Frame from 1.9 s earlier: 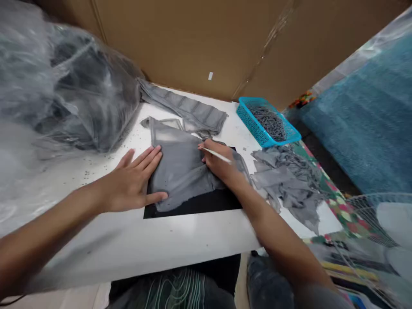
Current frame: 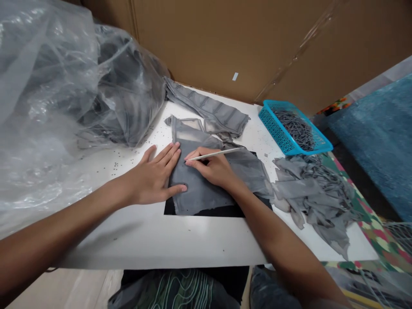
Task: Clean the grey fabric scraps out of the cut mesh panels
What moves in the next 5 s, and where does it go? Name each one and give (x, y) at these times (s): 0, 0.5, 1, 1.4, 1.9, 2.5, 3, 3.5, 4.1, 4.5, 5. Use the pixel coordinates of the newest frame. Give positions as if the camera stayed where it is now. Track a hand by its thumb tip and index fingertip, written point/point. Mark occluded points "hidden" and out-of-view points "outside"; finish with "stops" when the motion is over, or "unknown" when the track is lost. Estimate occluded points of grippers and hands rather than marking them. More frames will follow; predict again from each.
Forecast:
white pen-shaped craft knife: (214, 154) (230, 152) (245, 150) (248, 157) (250, 160) (239, 168) (250, 163) (248, 168) (250, 164) (251, 165) (239, 173)
left hand: (188, 185)/(182, 149) (189, 185)/(181, 150) (191, 180)/(188, 152) (214, 173)/(207, 146) (212, 170)/(208, 153) (211, 173)/(207, 151) (206, 180)/(212, 158) unknown

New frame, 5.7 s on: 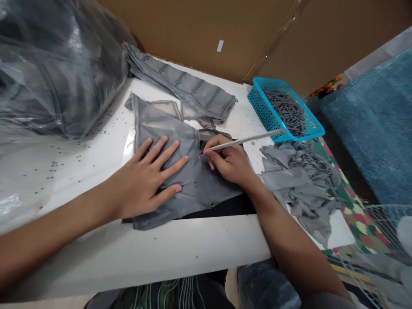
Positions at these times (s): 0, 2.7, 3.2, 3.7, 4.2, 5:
white pen-shaped craft knife: (243, 141) (225, 149) (226, 152) (229, 151) (234, 152) (177, 176)
grey mesh panel with fabric layer: (187, 168) (187, 168) (187, 168) (187, 168) (190, 168) (186, 196)
right hand: (203, 150)/(203, 154) (196, 164)/(198, 166) (197, 165)/(199, 167) (199, 163)/(202, 166) (201, 161)/(203, 164) (139, 201)/(142, 201)

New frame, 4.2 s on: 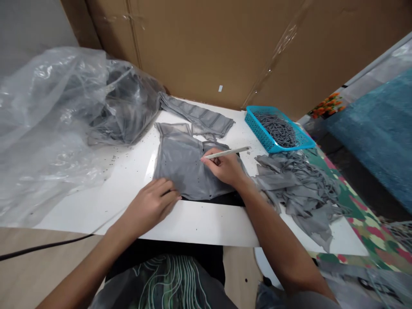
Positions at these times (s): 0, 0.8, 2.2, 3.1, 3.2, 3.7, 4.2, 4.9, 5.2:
white pen-shaped craft knife: (225, 153) (186, 166) (187, 168) (175, 184) (174, 172) (217, 160) (219, 161) stops
grey mesh panel with fabric layer: (196, 167) (191, 186) stops
left hand: (178, 198)/(178, 201) (165, 189)/(159, 164) (168, 191)/(156, 162) (168, 191)/(155, 164) (169, 192)/(155, 164) (182, 187)/(180, 168) (196, 190)/(186, 166) stops
right hand: (202, 158)/(204, 162) (160, 180)/(162, 182) (160, 174)/(160, 176) (159, 178)/(158, 181) (160, 170)/(160, 175) (193, 169)/(195, 170) (194, 169)/(195, 171) stops

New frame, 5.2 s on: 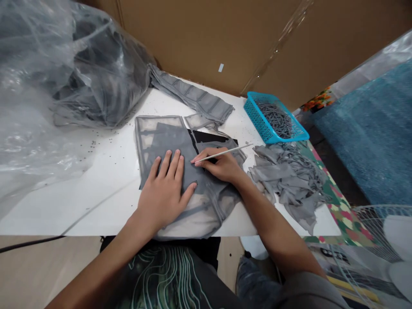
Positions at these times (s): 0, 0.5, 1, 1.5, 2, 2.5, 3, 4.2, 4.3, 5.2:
white pen-shaped craft knife: (222, 153) (213, 158) (225, 143) (219, 147) (218, 150) (205, 162) (218, 147) (226, 169) (227, 171) (220, 180)
left hand: (194, 182)/(183, 156) (194, 183)/(183, 157) (199, 208)/(192, 176) (193, 187)/(192, 167) (193, 188)/(192, 167) (193, 188)/(192, 167) (192, 188)/(191, 169) (196, 192)/(182, 161) stops
right hand: (195, 162)/(195, 165) (193, 153)/(191, 158) (195, 154)/(196, 157) (193, 156)/(193, 159) (191, 156)/(191, 160) (189, 154)/(188, 159) (191, 154)/(192, 158) (198, 180)/(199, 182) (198, 178)/(199, 181) (195, 172)/(191, 177)

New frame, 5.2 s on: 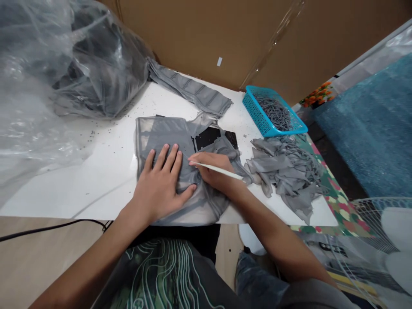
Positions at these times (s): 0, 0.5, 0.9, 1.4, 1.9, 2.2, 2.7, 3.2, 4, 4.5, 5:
white pen-shaped craft knife: (216, 169) (226, 131) (223, 140) (227, 140) (227, 141) (226, 141) (225, 141) (225, 142) (225, 142) (223, 149) (223, 158)
left hand: (193, 184)/(182, 152) (186, 174)/(188, 167) (187, 168)/(191, 169) (187, 169)/(186, 171) (184, 169)/(183, 172) (185, 169)/(184, 171) (186, 174)/(188, 174) (186, 171)/(185, 173) (188, 173)/(183, 175) (185, 176)/(186, 168) (184, 177)/(185, 165)
right hand: (192, 161)/(189, 167) (189, 145)/(191, 149) (192, 148)/(194, 153) (195, 147)/(196, 150) (195, 147)/(197, 152) (194, 148)/(196, 152) (193, 149)/(196, 153) (193, 149)/(195, 153) (192, 150)/(196, 153) (191, 165)/(194, 167) (191, 173)/(193, 175)

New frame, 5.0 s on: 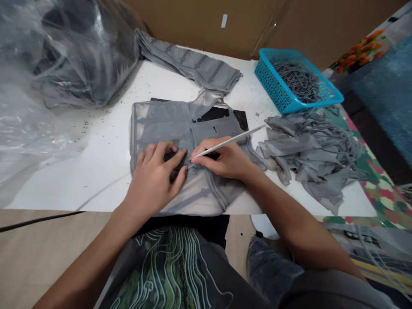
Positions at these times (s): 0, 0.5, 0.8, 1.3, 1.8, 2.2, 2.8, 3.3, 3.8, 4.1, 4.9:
white pen-shaped craft knife: (228, 142) (226, 169) (227, 145) (228, 148) (228, 156) (225, 149) (230, 110) (172, 118) (179, 152) (176, 122) (176, 141)
left hand: (184, 166)/(186, 152) (185, 166)/(186, 152) (185, 166)/(185, 153) (185, 166)/(185, 153) (184, 166)/(185, 153) (185, 167)/(186, 155) (172, 190)/(191, 181) (142, 159)/(141, 133) stops
right hand: (191, 160)/(194, 163) (193, 158)/(187, 163) (191, 156)/(191, 160) (192, 161)/(193, 166) (192, 164)/(192, 168) (189, 153)/(188, 159) (179, 130)/(182, 136) (142, 140)/(146, 142) (146, 148)/(146, 154) (143, 131)/(145, 138) (145, 140)/(147, 145)

